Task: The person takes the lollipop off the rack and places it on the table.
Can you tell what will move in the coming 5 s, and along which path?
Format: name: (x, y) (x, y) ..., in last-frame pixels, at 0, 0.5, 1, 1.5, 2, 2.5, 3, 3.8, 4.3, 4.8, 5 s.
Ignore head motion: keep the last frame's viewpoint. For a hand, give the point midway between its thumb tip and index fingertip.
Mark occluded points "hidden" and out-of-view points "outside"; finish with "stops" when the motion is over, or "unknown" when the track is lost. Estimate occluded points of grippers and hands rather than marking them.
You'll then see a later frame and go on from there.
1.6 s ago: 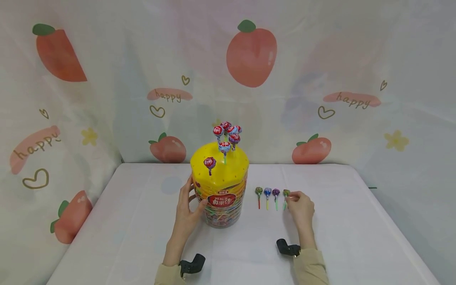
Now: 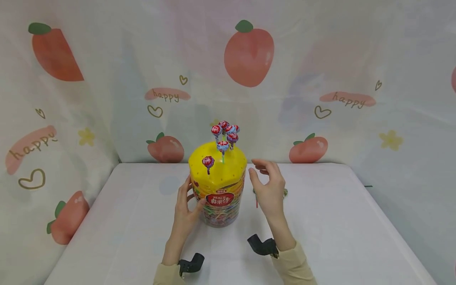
blue lollipop with green stick: (222, 148) (222, 148) (223, 148) (223, 148) (223, 147) (232, 149) (251, 160) (269, 170) (279, 172) (291, 177) (292, 180)
right hand: (259, 165) (242, 160) (234, 156) (231, 155) (232, 152) (239, 154) (257, 165) (274, 176) (286, 176) (297, 181) (299, 184)

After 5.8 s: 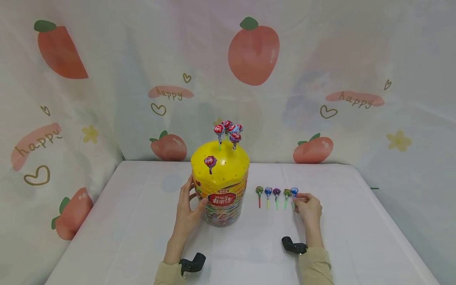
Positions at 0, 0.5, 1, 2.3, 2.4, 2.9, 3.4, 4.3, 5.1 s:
right hand: (303, 197) (302, 197) (304, 198) (273, 179) (271, 176) (261, 157) (248, 149) (244, 145) (247, 142)

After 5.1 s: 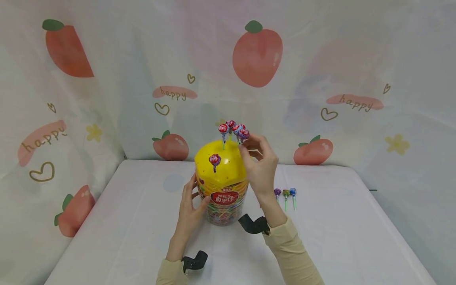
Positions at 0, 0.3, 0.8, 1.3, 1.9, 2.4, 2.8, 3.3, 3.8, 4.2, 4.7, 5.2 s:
purple lollipop with yellow stick: (243, 137) (256, 145) (269, 158) (282, 169) (298, 173) (302, 181) (301, 186) (301, 194) stops
right hand: (251, 142) (262, 150) (275, 163) (287, 173) (303, 178) (308, 185) (309, 191) (309, 199) (311, 199) (312, 199) (315, 194) (314, 183)

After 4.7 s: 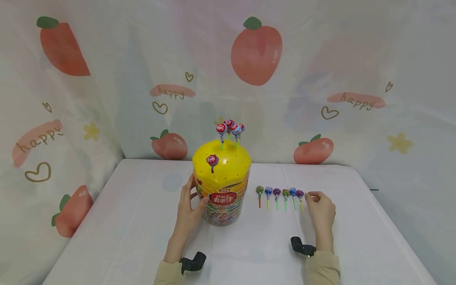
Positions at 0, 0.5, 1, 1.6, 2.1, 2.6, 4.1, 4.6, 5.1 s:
purple lollipop with yellow stick: (212, 162) (212, 162) (212, 162) (212, 162) (212, 162) (212, 162) (229, 164) (244, 179) (252, 183)
right hand: (315, 194) (314, 183) (297, 177) (267, 176) (240, 171) (224, 164) (237, 166) (252, 178) (260, 183)

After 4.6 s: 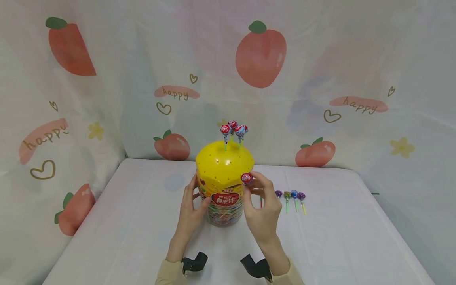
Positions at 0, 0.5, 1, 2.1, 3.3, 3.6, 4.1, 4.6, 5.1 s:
purple lollipop with yellow stick: (247, 180) (255, 184) (263, 184) (263, 211) stops
right hand: (255, 179) (263, 184) (272, 185) (272, 211) (276, 193) (275, 177) (268, 156) (254, 140) (249, 136)

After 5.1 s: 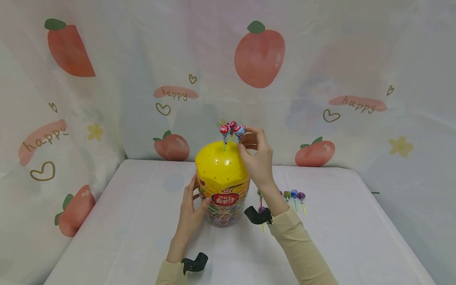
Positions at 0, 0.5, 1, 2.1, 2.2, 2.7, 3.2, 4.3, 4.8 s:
blue lollipop with green stick: (239, 132) (242, 131) (251, 139) (269, 184) (269, 186) (272, 201) (271, 213) stops
right hand: (249, 136) (251, 134) (260, 143) (277, 187) (277, 190) (281, 205) (282, 216) (282, 203) (271, 176)

